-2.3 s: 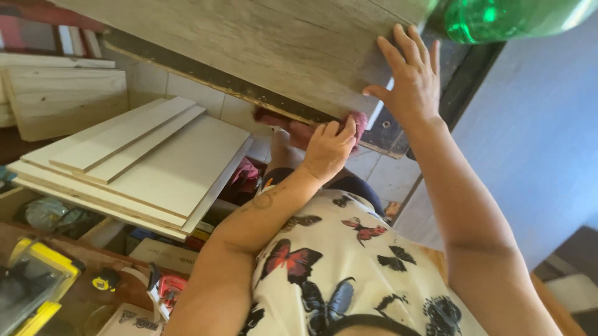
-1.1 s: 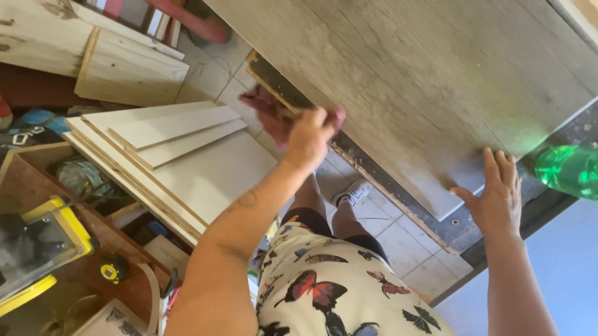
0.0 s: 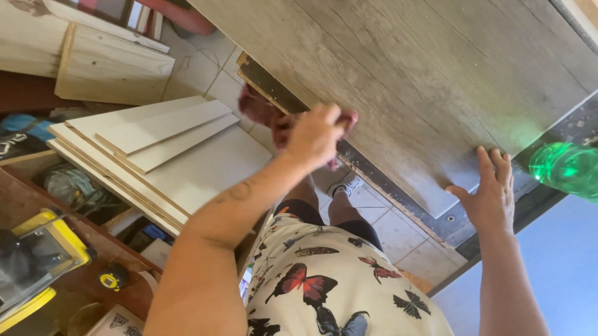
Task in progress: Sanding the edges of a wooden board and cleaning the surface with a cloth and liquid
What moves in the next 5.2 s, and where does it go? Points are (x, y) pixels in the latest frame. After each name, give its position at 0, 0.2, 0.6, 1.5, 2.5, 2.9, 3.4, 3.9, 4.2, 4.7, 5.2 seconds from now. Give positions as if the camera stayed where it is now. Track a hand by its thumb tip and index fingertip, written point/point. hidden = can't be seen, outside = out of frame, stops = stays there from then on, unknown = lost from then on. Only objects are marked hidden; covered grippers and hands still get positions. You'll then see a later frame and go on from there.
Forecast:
maroon cloth rag: (290, 119) (286, 103) (304, 127) (274, 89) (192, 45) (199, 23) outside outside outside outside outside
left hand: (327, 129)/(330, 131) (315, 112)/(307, 107) (323, 132)/(332, 121) (277, 80)/(272, 80) (217, 37)/(219, 37) (207, 25)/(210, 2) outside outside outside outside outside
right hand: (449, 191)/(483, 152) (449, 190)/(481, 152) (449, 189)/(481, 150) (414, 208)/(475, 148) (424, 211)/(484, 155) (425, 210)/(483, 152) (373, 59)/(427, 32) outside outside outside outside

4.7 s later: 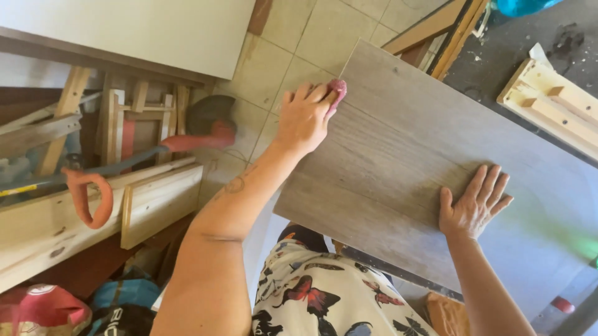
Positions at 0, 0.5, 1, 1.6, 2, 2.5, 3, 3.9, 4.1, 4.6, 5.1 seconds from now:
maroon cloth rag: (333, 93) (339, 50) (331, 80) (314, 97) (314, 100) (243, 262) (344, 154) (376, 144) (408, 157) (403, 165) (378, 162)
left hand: (329, 104)/(334, 95) (341, 73)/(353, 52) (331, 94)/(337, 76) (316, 113)/(328, 99) (304, 149)/(305, 145) (253, 220)/(264, 210) (378, 74)/(366, 63) (459, 114)/(450, 107) (473, 122)/(463, 116) (475, 134)/(465, 132) (457, 124)/(451, 117)
right hand: (443, 185)/(485, 166) (444, 186)/(484, 166) (442, 188)/(483, 166) (442, 187)/(483, 167) (444, 186)/(485, 166) (438, 145)/(477, 123) (510, 204)/(549, 188) (507, 219)/(544, 201) (505, 218)/(542, 200) (508, 221)/(541, 201) (508, 175)/(551, 155)

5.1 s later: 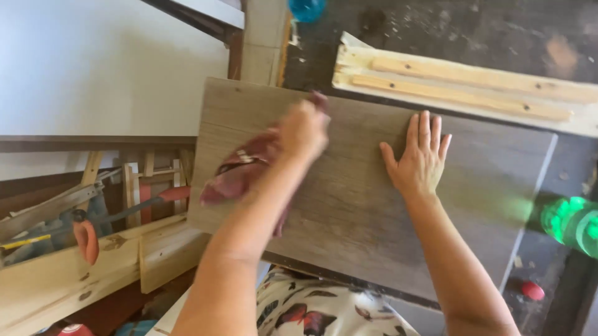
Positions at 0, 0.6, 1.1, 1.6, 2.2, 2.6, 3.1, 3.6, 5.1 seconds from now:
maroon cloth rag: (254, 163) (237, 164) (222, 159) (244, 146) (333, 156) (365, 158) (394, 155) (418, 154) (365, 171)
left hand: (318, 116)/(313, 112) (251, 102)/(251, 101) (244, 97)/(245, 104) (323, 115)/(318, 117) (417, 139)/(412, 131) (457, 146)/(450, 146) (498, 148)/(487, 146) (519, 160)/(508, 154) (436, 132)/(439, 129)
right hand: (382, 149)/(415, 119) (376, 132)/(405, 107) (379, 132)/(407, 108) (439, 187)/(469, 169) (433, 206)/(469, 185) (429, 207)/(468, 185) (429, 209)/(467, 186) (428, 212)/(460, 188) (429, 208)/(467, 187)

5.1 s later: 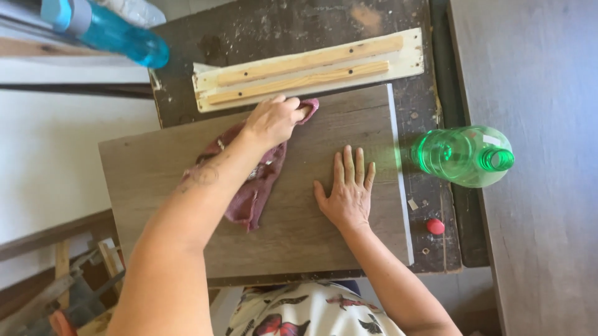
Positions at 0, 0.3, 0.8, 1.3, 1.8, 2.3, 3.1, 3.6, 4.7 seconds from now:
maroon cloth rag: (257, 170) (253, 163) (237, 154) (244, 140) (170, 191) (172, 209) (153, 247) (180, 224) (199, 236)
left hand: (303, 114)/(308, 110) (302, 115)/(303, 115) (300, 114)/(300, 117) (326, 116)/(323, 118) (204, 138)/(205, 140) (176, 141)/(181, 141) (148, 187)/(137, 180) (241, 175)/(237, 166) (251, 184)/(244, 170)
right hand: (316, 183)/(339, 153) (317, 183)/(339, 153) (316, 182)/(338, 152) (316, 182)/(337, 151) (301, 130)/(323, 98) (229, 142)/(245, 106) (313, 202)/(340, 178) (324, 243)/(344, 218) (319, 248)/(337, 222)

